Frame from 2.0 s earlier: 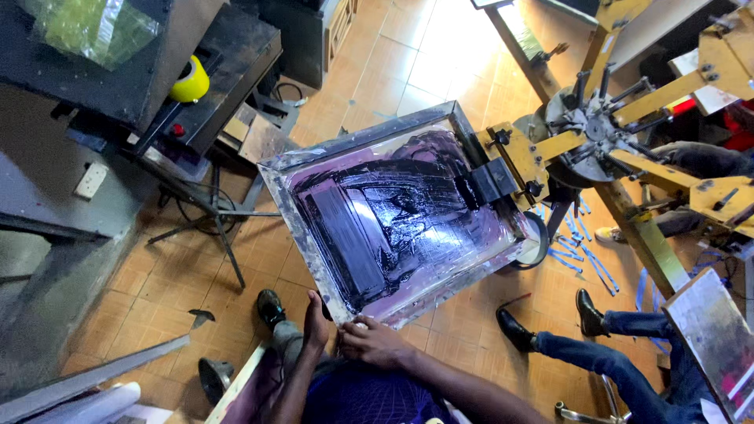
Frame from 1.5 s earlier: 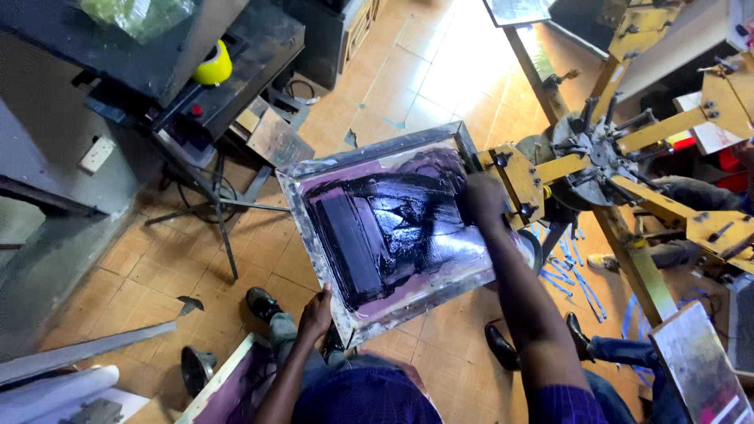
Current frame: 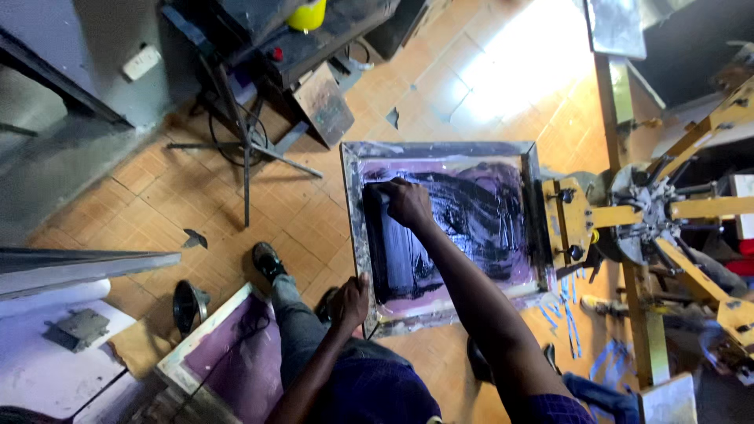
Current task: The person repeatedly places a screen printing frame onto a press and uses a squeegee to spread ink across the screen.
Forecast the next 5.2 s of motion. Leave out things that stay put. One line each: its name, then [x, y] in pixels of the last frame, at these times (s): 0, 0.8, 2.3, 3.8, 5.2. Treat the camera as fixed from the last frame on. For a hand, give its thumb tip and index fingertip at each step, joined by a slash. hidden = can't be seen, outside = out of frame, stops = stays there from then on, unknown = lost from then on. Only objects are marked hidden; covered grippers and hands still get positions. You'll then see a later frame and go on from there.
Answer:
ink-stained screen printing frame: [443, 236] [449, 236] [461, 238] [632, 239] [620, 234]
black ink squeegee: [383, 192] [437, 285] [677, 238] stops
left hand: [365, 274]/[361, 290] [366, 281]/[361, 296] [372, 309]/[371, 314] [395, 291]/[390, 266] [394, 291]/[388, 267]
right hand: [393, 200]/[379, 190] [459, 291]/[444, 273] [422, 372]/[415, 362] outside outside

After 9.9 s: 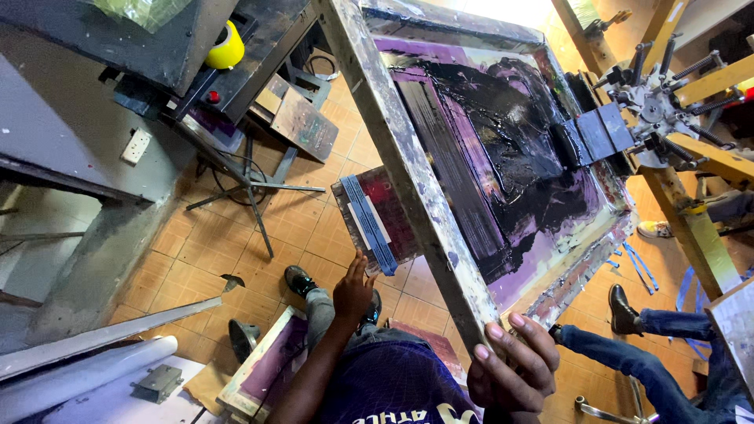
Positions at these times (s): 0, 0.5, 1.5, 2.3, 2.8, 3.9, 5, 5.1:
left hand: [376, 277]/[365, 257] [374, 277]/[365, 257] [368, 265]/[361, 245] [368, 257]/[359, 240] [367, 261]/[358, 245] [372, 267]/[365, 251] [363, 249]/[362, 266] [364, 249]/[362, 265]

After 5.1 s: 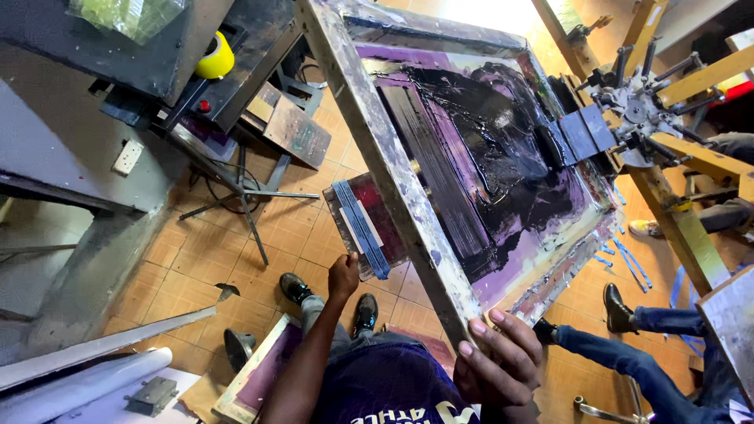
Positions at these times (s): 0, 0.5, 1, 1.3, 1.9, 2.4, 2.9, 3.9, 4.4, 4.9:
left hand: [355, 252]/[355, 268] [355, 254]/[357, 269] [358, 253]/[357, 264] [359, 253]/[355, 269] [358, 255]/[353, 272] [355, 260]/[356, 275] [357, 267]/[351, 248] [369, 278]/[360, 256] [371, 283]/[360, 258] [369, 284]/[357, 254]

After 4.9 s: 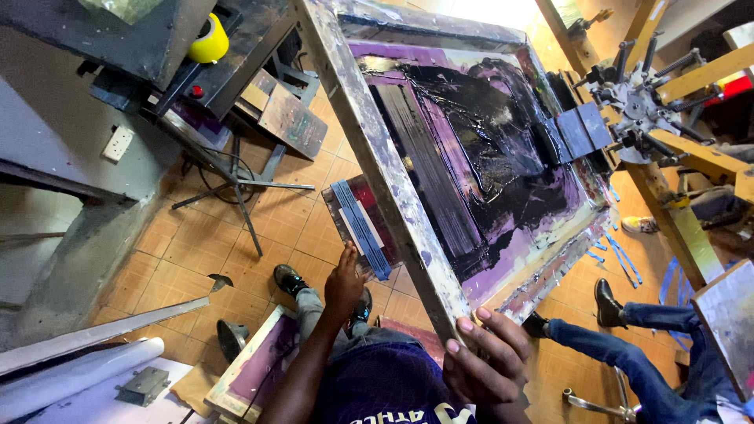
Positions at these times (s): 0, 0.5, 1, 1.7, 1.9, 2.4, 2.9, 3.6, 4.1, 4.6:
ink-stained screen printing frame: [457, 153] [459, 153] [457, 155] [454, 152] [457, 155] [460, 154] [465, 155] [460, 153] [458, 157] [411, 199]
press platen with blue strips: [365, 225] [365, 225] [365, 225] [359, 217] [347, 185] [323, 105] hidden hidden hidden hidden
press platen with blue strips: [727, 322] [727, 322] [727, 322] [732, 321] [724, 348] [672, 364] [586, 352] [421, 321] [375, 247] hidden
left hand: [366, 277]/[354, 248] [369, 281]/[355, 247] [372, 285]/[355, 249] [361, 272]/[346, 240] [342, 235]/[332, 216] [349, 257]/[342, 247] [344, 259]/[342, 249] [363, 267]/[362, 263] [347, 226]/[340, 215] [323, 219]/[329, 223]
right hand: [456, 348]/[454, 345] [455, 346]/[453, 342] [455, 350]/[454, 342] [448, 346]/[446, 341] [450, 346]/[448, 342] [450, 346]/[446, 342] [450, 350]/[444, 340] [452, 352]/[451, 344] [448, 349]/[445, 343] [361, 336]/[357, 335]

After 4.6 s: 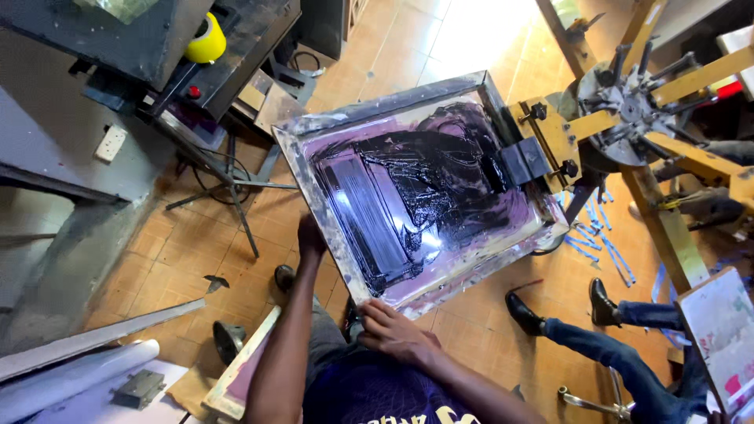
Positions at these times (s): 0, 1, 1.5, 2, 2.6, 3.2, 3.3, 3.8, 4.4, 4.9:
ink-stained screen printing frame: [415, 198] [405, 205] [408, 202] [400, 198] [397, 201] [391, 205] [396, 204] [408, 199] [442, 174] [468, 141]
black ink squeegee: [518, 165] [451, 189] [287, 182] [280, 205] [328, 273] [468, 183] [468, 181] [580, 125] stops
left hand: [323, 218]/[328, 222] [333, 253]/[335, 265] [332, 250]/[333, 261] [326, 251]/[330, 262] [325, 251]/[329, 264] [344, 290]/[348, 307] [343, 291]/[347, 306] [344, 286]/[353, 302] [381, 306]/[389, 325] [366, 270]/[350, 246]
right hand: [363, 337]/[359, 335] [467, 180]/[476, 171] [320, 180]/[322, 172] [344, 213]/[330, 208] [404, 272]/[386, 262] [493, 175]/[496, 159] [494, 173]/[500, 156] [409, 265]/[407, 257] [402, 353]/[409, 343] [466, 336]/[467, 328]

